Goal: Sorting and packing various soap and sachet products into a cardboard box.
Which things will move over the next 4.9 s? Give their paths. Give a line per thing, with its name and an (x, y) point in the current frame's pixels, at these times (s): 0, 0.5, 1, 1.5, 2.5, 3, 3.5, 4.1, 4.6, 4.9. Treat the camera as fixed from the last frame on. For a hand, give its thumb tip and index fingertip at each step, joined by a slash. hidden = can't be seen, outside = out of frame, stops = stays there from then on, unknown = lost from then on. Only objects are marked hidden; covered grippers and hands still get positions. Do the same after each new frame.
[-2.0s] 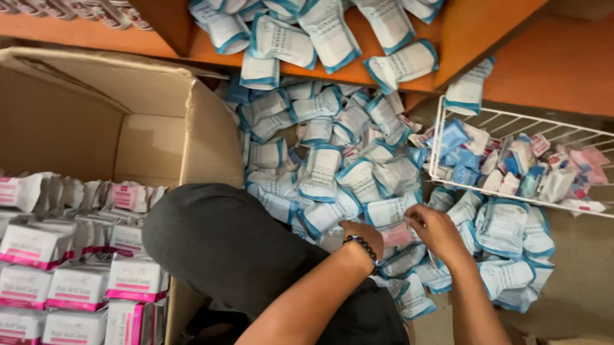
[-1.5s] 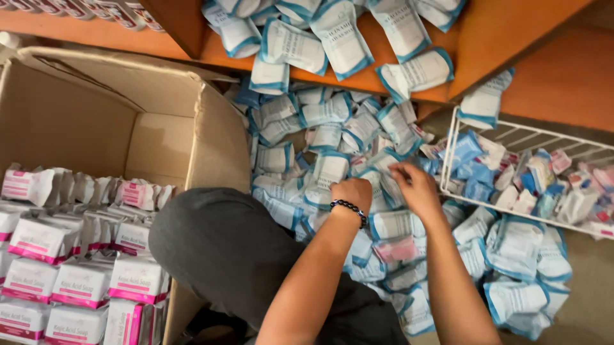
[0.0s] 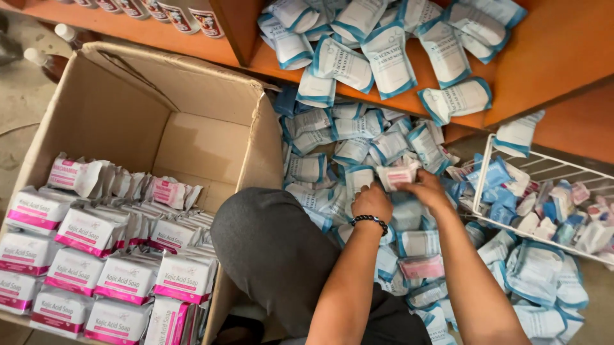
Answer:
white and pink niacinamide soap packet: (397, 176) (407, 168) (420, 168) (424, 187) (425, 207) (424, 210) (216, 219) (89, 169) (130, 173) (155, 188)
left hand: (387, 197)/(375, 191) (411, 171)/(399, 166) (414, 184)/(409, 166) (400, 176)/(406, 177) (396, 182)/(397, 191) (394, 186)/(398, 204) (198, 208)/(213, 189) (58, 163)/(17, 157) (127, 175)/(127, 168) (147, 169)/(149, 166)
right hand: (398, 187)/(404, 177) (433, 176)/(428, 177) (453, 163)/(440, 159) (451, 170)/(445, 162) (464, 166)/(449, 184) (470, 166)/(458, 186) (265, 186)/(253, 157) (127, 161)/(123, 158) (153, 172)/(152, 172) (167, 177)/(166, 177)

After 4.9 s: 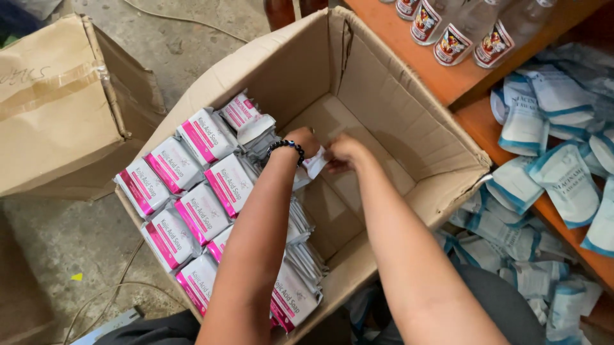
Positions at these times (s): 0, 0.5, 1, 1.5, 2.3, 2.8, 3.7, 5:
white and pink niacinamide soap packet: (314, 163) (300, 171) (299, 175) (298, 179) (301, 177) (298, 173) (292, 165) (292, 165)
left hand: (314, 141)/(313, 137) (321, 131)/(309, 147) (316, 135)/(308, 149) (314, 139)/(306, 156) (317, 148)/(306, 155) (313, 169)/(307, 160) outside (534, 312)/(535, 309)
right hand: (322, 157)/(321, 155) (309, 168)/(303, 161) (308, 171)/(304, 159) (306, 175)/(300, 164) (311, 172)/(310, 159) (326, 146)/(319, 136) outside (554, 330)/(555, 323)

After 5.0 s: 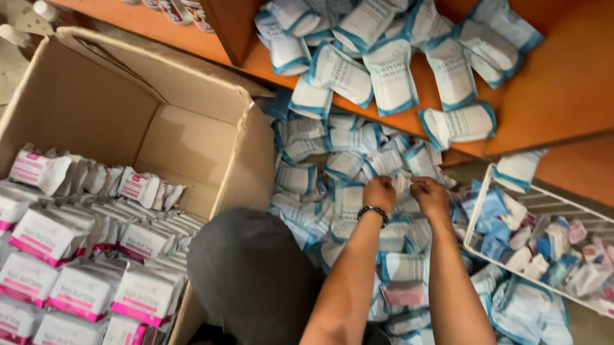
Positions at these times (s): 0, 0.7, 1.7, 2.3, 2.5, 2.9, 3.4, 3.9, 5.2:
white and pink niacinamide soap packet: hidden (387, 183) (388, 183) (417, 177) (423, 184) (387, 238) (132, 305) (79, 258) (64, 267)
left hand: (389, 183)/(391, 180) (393, 202)/(391, 206) (387, 197)/(383, 196) (406, 172)/(403, 165) (408, 179)/(406, 167) (374, 256)/(377, 239) (124, 315)/(125, 296) (75, 260)/(85, 254) (91, 275)/(39, 263)
right hand: (414, 186)/(413, 180) (393, 179)/(392, 170) (384, 193)/(385, 176) (433, 188)/(439, 175) (439, 195)/(445, 181) (401, 243)/(403, 215) (117, 288)/(137, 273) (27, 273)/(12, 258) (88, 274)/(23, 268)

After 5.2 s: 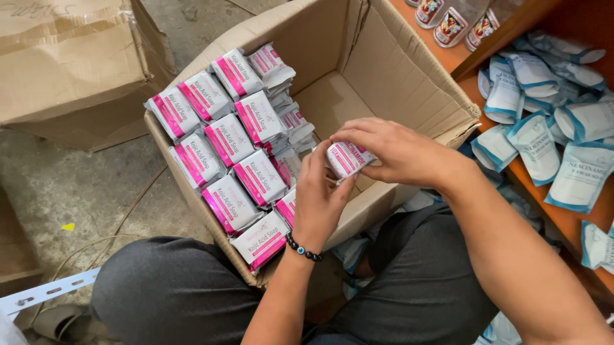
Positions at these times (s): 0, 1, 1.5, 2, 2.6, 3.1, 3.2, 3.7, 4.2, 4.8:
white and pink niacinamide soap packet: (349, 156) (365, 155) (373, 138) (330, 131) (290, 126) (288, 125) (288, 125) (288, 124) (284, 117) (284, 117)
left hand: (351, 176)/(331, 140) (371, 175)/(344, 136) (378, 153)/(341, 131) (331, 142)/(329, 140) (296, 134)/(296, 137) (298, 142)/(297, 141) (298, 140)/(297, 140) (298, 139)/(297, 139) (291, 132)/(289, 131) (293, 132)/(294, 128)
right hand: (360, 175)/(335, 137) (372, 179)/(352, 136) (386, 153)/(372, 119) (345, 140)/(332, 112) (302, 127)/(294, 106) (303, 127)/(297, 101) (303, 127)/(297, 103) (301, 126)/(296, 113) (297, 118)/(292, 107) (296, 116)/(292, 106)

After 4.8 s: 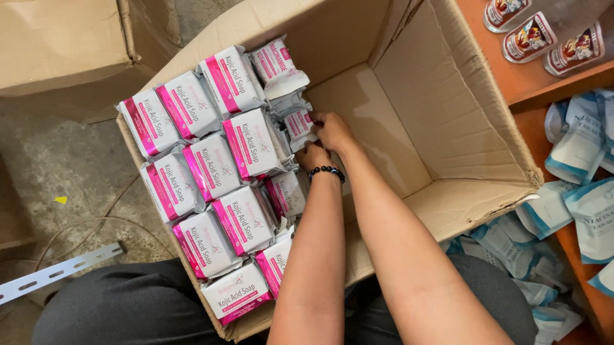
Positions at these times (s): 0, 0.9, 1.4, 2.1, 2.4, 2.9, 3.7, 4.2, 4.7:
white and pink niacinamide soap packet: (299, 125) (300, 124) (319, 116) stops
left hand: (308, 142)/(310, 136) (324, 141)/(328, 137) (416, 161)/(432, 155) outside outside outside/(497, 331) outside outside outside
right hand: (313, 127)/(310, 114) (331, 129)/(328, 106) (429, 158)/(418, 135) outside outside (496, 324)/(503, 315) outside outside outside

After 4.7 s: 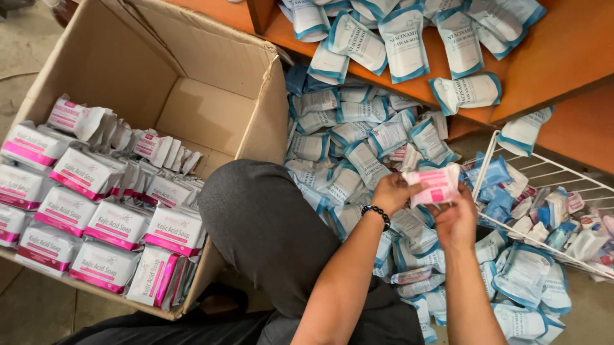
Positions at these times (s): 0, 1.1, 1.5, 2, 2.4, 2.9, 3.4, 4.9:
pale pink niacinamide soap packet: (432, 185) (276, 260) (143, 327) (145, 313) (146, 297) (145, 274) (149, 270) (144, 307)
left hand: (426, 185)/(407, 180) (230, 282)/(242, 253) (117, 320)/(128, 301) (111, 307)/(115, 294) (122, 297)/(126, 294) (122, 319)/(110, 281) (118, 292)/(127, 259) (108, 310)/(108, 303)
right hand: (456, 192)/(455, 180) (312, 253)/(319, 240) (186, 306)/(180, 257) (162, 294)/(166, 284) (154, 287)/(159, 278) (171, 246)/(173, 248) (163, 256)/(164, 237) (161, 282)/(152, 264)

